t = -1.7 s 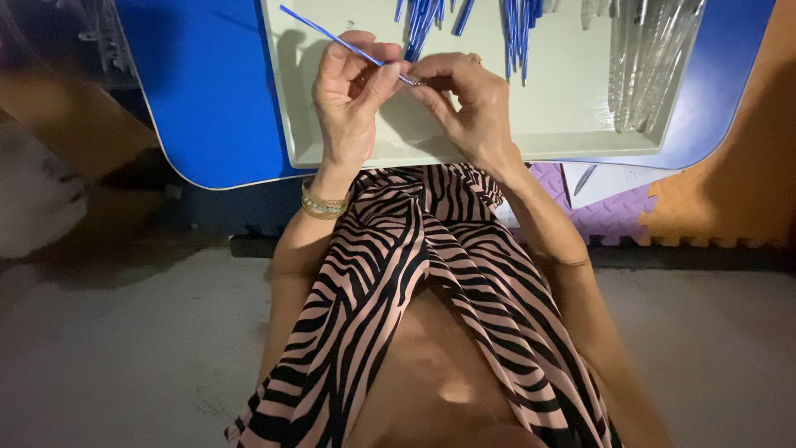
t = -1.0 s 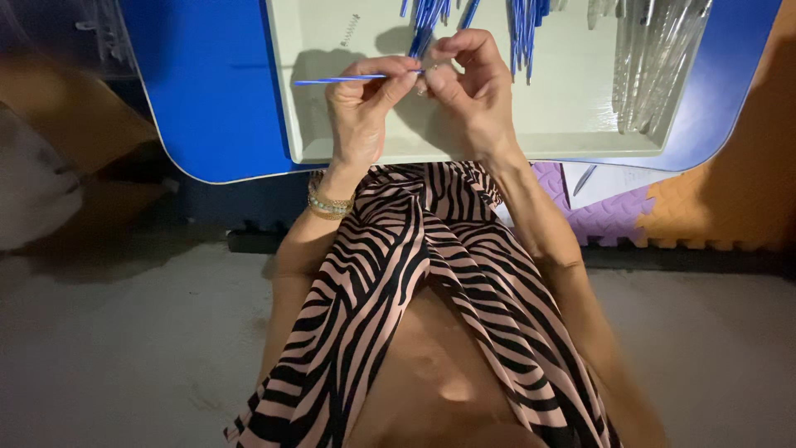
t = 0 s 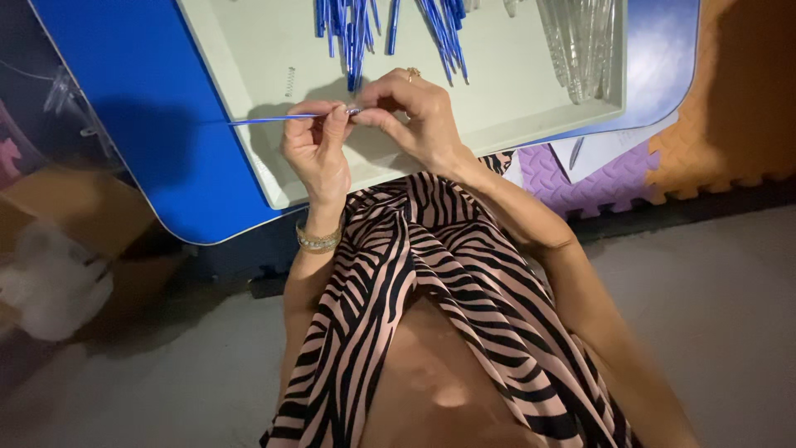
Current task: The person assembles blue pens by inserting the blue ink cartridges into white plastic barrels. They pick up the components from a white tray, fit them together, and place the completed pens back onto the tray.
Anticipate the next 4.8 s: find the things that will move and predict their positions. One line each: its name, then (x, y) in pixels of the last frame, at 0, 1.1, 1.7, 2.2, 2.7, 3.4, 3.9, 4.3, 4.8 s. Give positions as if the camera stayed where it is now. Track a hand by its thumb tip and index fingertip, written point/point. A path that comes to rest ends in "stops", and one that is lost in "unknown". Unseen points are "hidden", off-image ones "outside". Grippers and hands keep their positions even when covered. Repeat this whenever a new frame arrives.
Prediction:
blue ink cartridge: (294, 117) (308, 117) (301, 112) (311, 111) (306, 103) (316, 118) (314, 126) (306, 118) (302, 96)
small metal spring: (354, 111) hidden (364, 113) (370, 108) (376, 103) (368, 94) (381, 95) (378, 97) (402, 80)
left hand: (340, 110)/(330, 108) (356, 110)/(348, 110) (350, 110)/(342, 110) (359, 113)/(350, 113) (354, 103)/(346, 97) (363, 104)/(351, 99) (366, 109)/(353, 106) (359, 104)/(350, 104) (322, 97)/(334, 75)
right hand: (359, 118)/(359, 100) (373, 123)/(379, 99) (360, 126)/(363, 112) (371, 118)/(376, 108) (383, 112)/(379, 89) (374, 104)/(374, 94) (381, 102)/(386, 83) (381, 103)/(381, 87) (397, 88)/(403, 79)

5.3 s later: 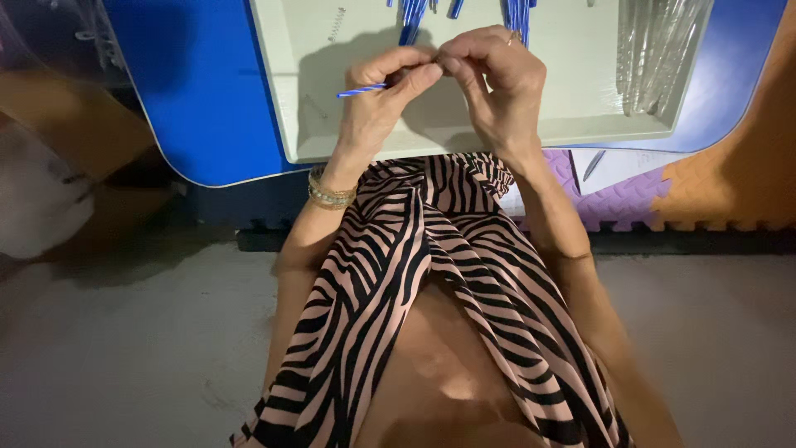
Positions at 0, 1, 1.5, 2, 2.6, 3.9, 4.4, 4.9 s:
blue ink cartridge: (379, 87) (354, 37) (407, 94) (412, 119) (382, 67) (371, 45) stops
small metal spring: (458, 51) (453, 54) (417, 70) (437, 87) (464, 111) (440, 86) (442, 83) hidden
clear pen barrel with white end: hidden hidden hidden hidden hidden hidden (499, 105) (481, 110)
left hand: (440, 74)/(441, 57) (376, 60)/(402, 51) (412, 71)/(429, 34) (310, 175)/(414, 34) (421, 88)/(435, 66) (408, 69)/(416, 46) (409, 67)/(415, 40) (419, 75)/(419, 50)
right hand: (442, 58)/(443, 56) (449, 66)/(453, 53) (423, 76)/(419, 70) (461, 101)/(459, 100) (470, 118)/(474, 119) (611, 39)/(626, 24) (487, 110)/(490, 91) (465, 114)/(466, 95)

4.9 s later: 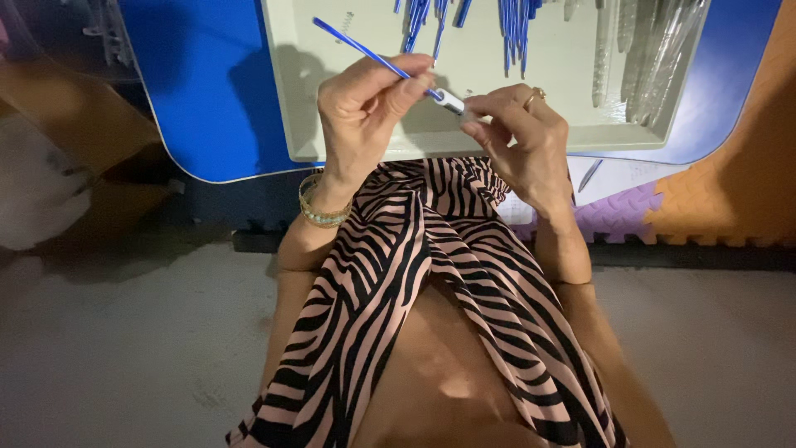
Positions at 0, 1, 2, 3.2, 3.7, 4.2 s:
clear pen barrel with white end: (483, 121) (404, 103) (409, 97) (442, 111) (446, 115) (441, 120)
dark blue pen plunger: (463, 12) hidden (456, 85) (496, 64) (495, 69) (475, 89)
left hand: (426, 85)/(427, 62) (418, 75)/(427, 31) (450, 86)/(459, 73) (465, 110)/(479, 74) (462, 114)/(473, 86) (455, 123)/(470, 98)

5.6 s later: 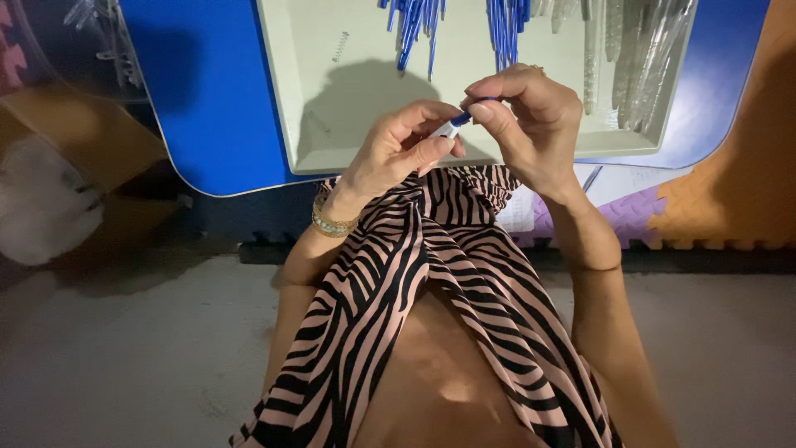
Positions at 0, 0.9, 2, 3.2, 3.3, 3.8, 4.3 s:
dark blue pen plunger: (474, 111) (467, 117) (466, 123) (464, 128) (462, 128) (455, 128) (455, 127)
right hand: (473, 104)/(475, 92) (470, 112)/(469, 103) (469, 112)/(465, 103) (468, 118)/(465, 109) (466, 117)/(463, 109) (458, 118)/(454, 111) (457, 118)/(454, 110)

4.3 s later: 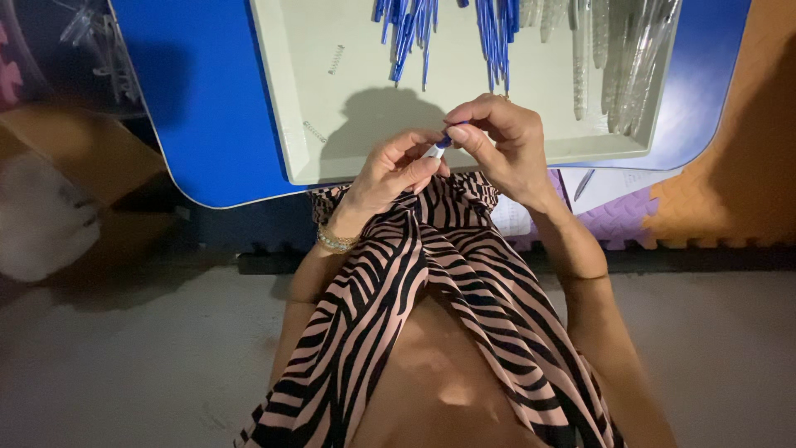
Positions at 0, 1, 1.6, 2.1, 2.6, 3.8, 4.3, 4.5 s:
left hand: (436, 162)/(446, 139) (439, 168)/(449, 146) (430, 161)/(438, 139) (428, 162)/(434, 141) (428, 162)/(435, 141) (424, 160)/(433, 135) (420, 161)/(428, 138) (419, 162)/(427, 140)

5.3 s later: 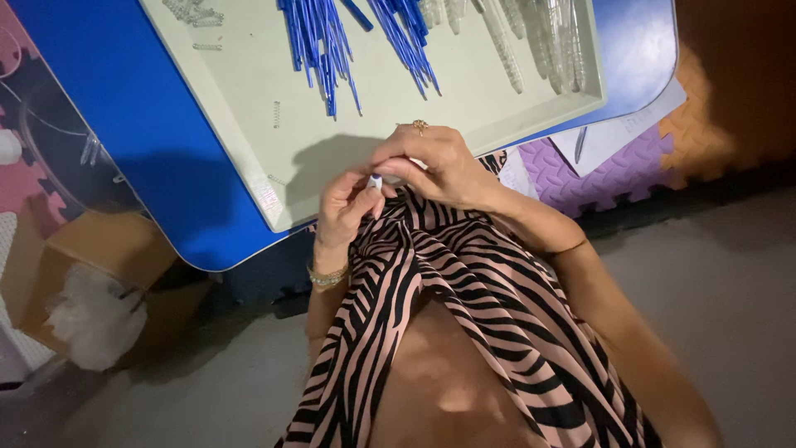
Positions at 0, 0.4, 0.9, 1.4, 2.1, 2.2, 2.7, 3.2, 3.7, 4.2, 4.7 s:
clear pen barrel with white end: (371, 189) (370, 193) (381, 164) (375, 174) (364, 142) (368, 140) (356, 159) (362, 148) stops
dark blue pen plunger: (377, 174) (393, 169) (412, 132) (404, 149) (374, 108) (379, 106) (375, 96) (371, 86) (375, 99) (382, 96) (388, 94)
left hand: (378, 189)/(382, 166) (378, 195)/(384, 173) (397, 172)/(395, 141) (390, 174)/(397, 143) (379, 152)/(374, 110) (378, 150)/(378, 109) (360, 131)/(382, 108) (357, 125)/(376, 97) (364, 127)/(385, 121) (373, 132)/(395, 114) (374, 136)/(387, 111)
right hand: (376, 166)/(363, 162) (390, 172)/(384, 165) (412, 134)/(407, 125) (399, 158)/(401, 139) (381, 116)/(372, 102) (380, 114)/(376, 99) (368, 98)/(365, 94) (373, 91)/(369, 76) (377, 93)/(368, 92) (391, 96)/(380, 90) (393, 85)/(389, 83)

